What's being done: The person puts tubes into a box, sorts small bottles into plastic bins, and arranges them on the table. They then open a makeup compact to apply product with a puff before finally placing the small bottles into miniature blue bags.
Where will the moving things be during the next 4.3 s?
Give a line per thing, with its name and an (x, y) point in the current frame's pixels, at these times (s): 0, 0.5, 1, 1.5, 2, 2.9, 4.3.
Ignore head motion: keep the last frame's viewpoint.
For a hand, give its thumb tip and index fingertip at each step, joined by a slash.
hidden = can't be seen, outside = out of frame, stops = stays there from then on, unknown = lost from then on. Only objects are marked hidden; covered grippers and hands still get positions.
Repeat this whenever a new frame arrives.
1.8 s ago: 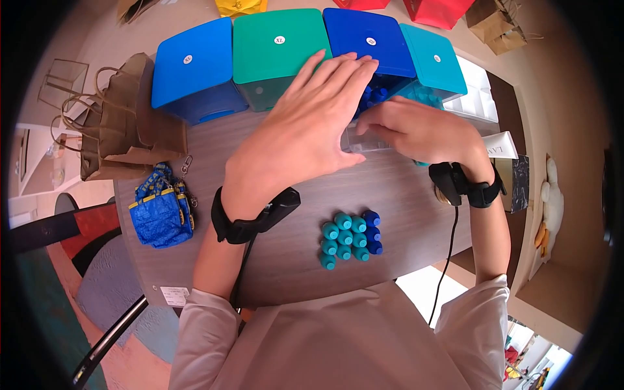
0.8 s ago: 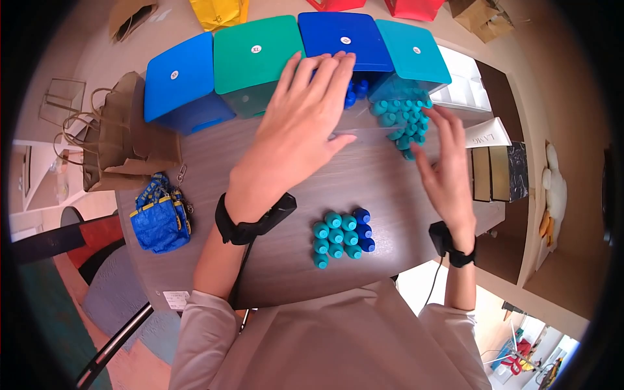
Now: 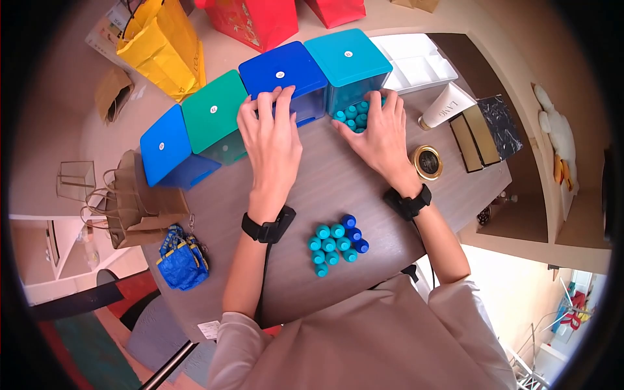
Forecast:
left hand: (291, 115)/(291, 85) (294, 117)/(292, 88) (343, 148)/(336, 109) (352, 156)/(345, 107) (356, 163)/(355, 114) (362, 196)/(371, 155) outside
right hand: (341, 125)/(369, 96) (340, 121)/(369, 101) (364, 99)/(367, 98) (371, 95)/(364, 103) (373, 110)/(366, 114) (388, 157)/(379, 156) (364, 125)/(356, 112)

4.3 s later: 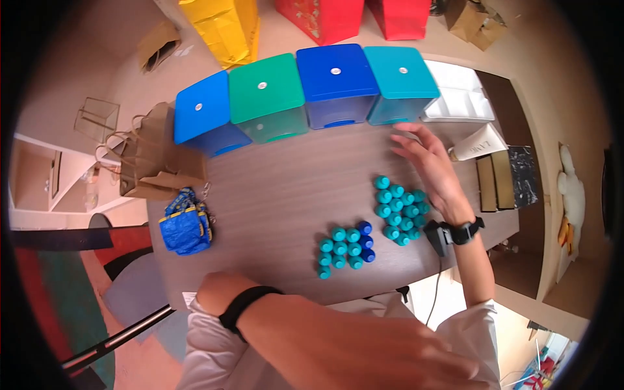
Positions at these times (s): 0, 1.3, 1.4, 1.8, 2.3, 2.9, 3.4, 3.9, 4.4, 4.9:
clear drawer of teal bin: (398, 111) (403, 136) stops
bunch of small teal bottles: (419, 202) (419, 202) (419, 202) (419, 202) (419, 202) (418, 202) (454, 148) (394, 124) (392, 130) (387, 114)
left hand: outside (384, 141)/(409, 111) (384, 144)/(408, 115) (396, 160)/(430, 134) (427, 273)/(489, 251) (392, 360)/(465, 366) (410, 157)/(411, 89) (406, 167)/(399, 78) (400, 166)/(403, 79) (401, 165)/(404, 80)
right hand: (402, 141)/(397, 127) (418, 167)/(410, 157) (418, 172)/(410, 159) (423, 195)/(420, 180) (429, 208)/(425, 187) (424, 209)/(420, 192) (457, 156)/(455, 131) (393, 138)/(393, 126) (407, 148)/(408, 149) (400, 140)/(392, 134)

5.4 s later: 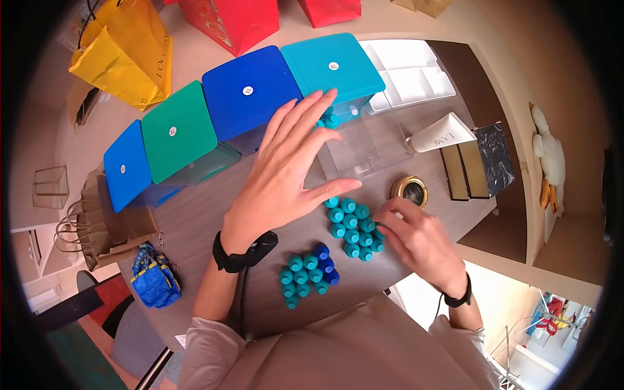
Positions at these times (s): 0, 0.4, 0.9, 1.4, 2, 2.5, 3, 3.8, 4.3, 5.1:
bunch of small teal bottles: (367, 226) (368, 229) (405, 174) (348, 123) (345, 118) stops
bunch of small teal bottles: (355, 208) (355, 208) (355, 208) (355, 208) (355, 208) (355, 208) (349, 206) (380, 135) (334, 145) (328, 143)
left hand: (349, 186)/(337, 136) (345, 176)/(339, 130) (348, 176)/(330, 94) stops
right hand: (386, 237)/(377, 223) (386, 238)/(368, 222) (406, 189)/(401, 163) (357, 128)/(358, 121) (365, 150)/(355, 142) (358, 145)/(349, 131) (362, 228)/(348, 203) (380, 153)/(365, 130) (344, 152)/(327, 137) (346, 157)/(338, 155)

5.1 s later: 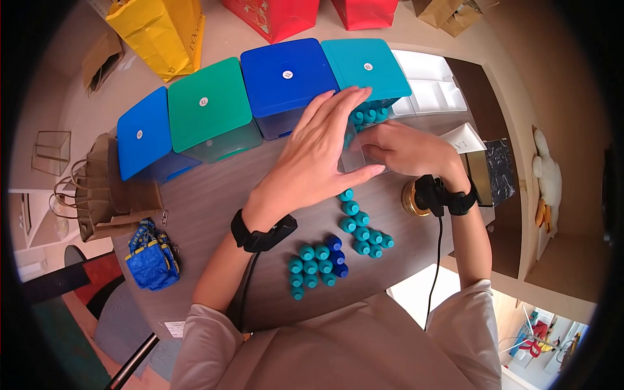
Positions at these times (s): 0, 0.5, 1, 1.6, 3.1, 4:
bunch of small teal bottles: (348, 201) (348, 201) (348, 204) (351, 217) (377, 138) (379, 128)
right hand: (369, 152)/(360, 151) (379, 148)/(364, 141) (355, 216)/(352, 201) (376, 224)/(354, 209) (396, 132)/(382, 124) (390, 153)/(384, 142)

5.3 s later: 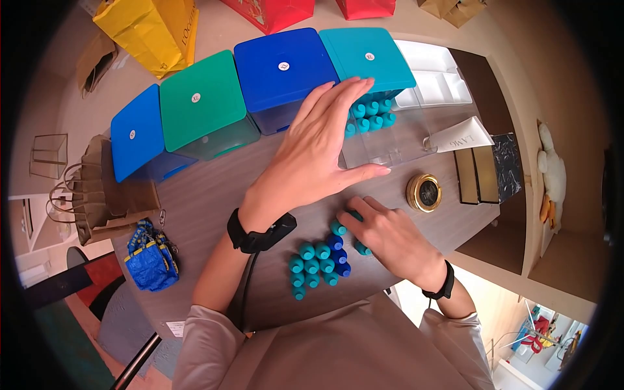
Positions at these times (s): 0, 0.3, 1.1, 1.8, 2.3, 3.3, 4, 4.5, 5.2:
bunch of small teal bottles: (347, 223) (345, 222) (347, 215) (347, 215) (397, 158) (365, 141) (365, 143) (363, 137) (375, 138)
left hand: (381, 169)/(369, 81) (381, 170)/(369, 80) (380, 169)/(369, 82) (378, 177)/(368, 82) (365, 171)/(369, 80) stops
right hand: (366, 234)/(356, 223) (360, 236)/(343, 220) (357, 228)/(344, 215) (364, 226)/(348, 213) (414, 177)/(395, 146) (378, 152)/(368, 137) (380, 146)/(377, 131) (375, 151)/(369, 149) (389, 145)/(384, 125)

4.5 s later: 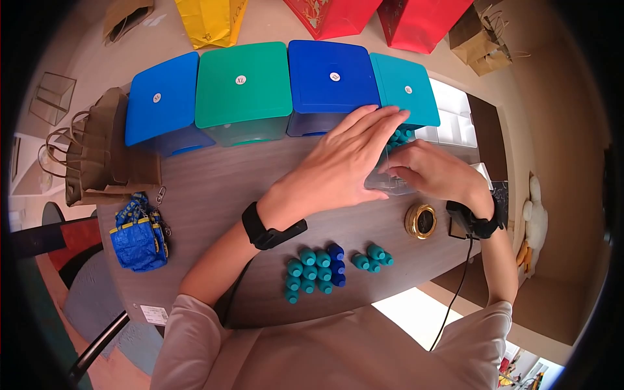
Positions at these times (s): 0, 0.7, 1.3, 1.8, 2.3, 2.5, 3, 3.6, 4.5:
bunch of small teal bottles: (381, 255) (381, 255) (381, 255) (381, 255) (381, 255) (381, 255) (383, 252) (429, 184) (382, 171)
right hand: (393, 175)/(386, 173) (401, 171)/(401, 153) (407, 165)/(407, 148) (412, 156)/(408, 146) (410, 155)/(410, 145) (417, 193)/(433, 183) (385, 270)/(377, 249) (436, 199)/(428, 177) (389, 182)/(375, 165)

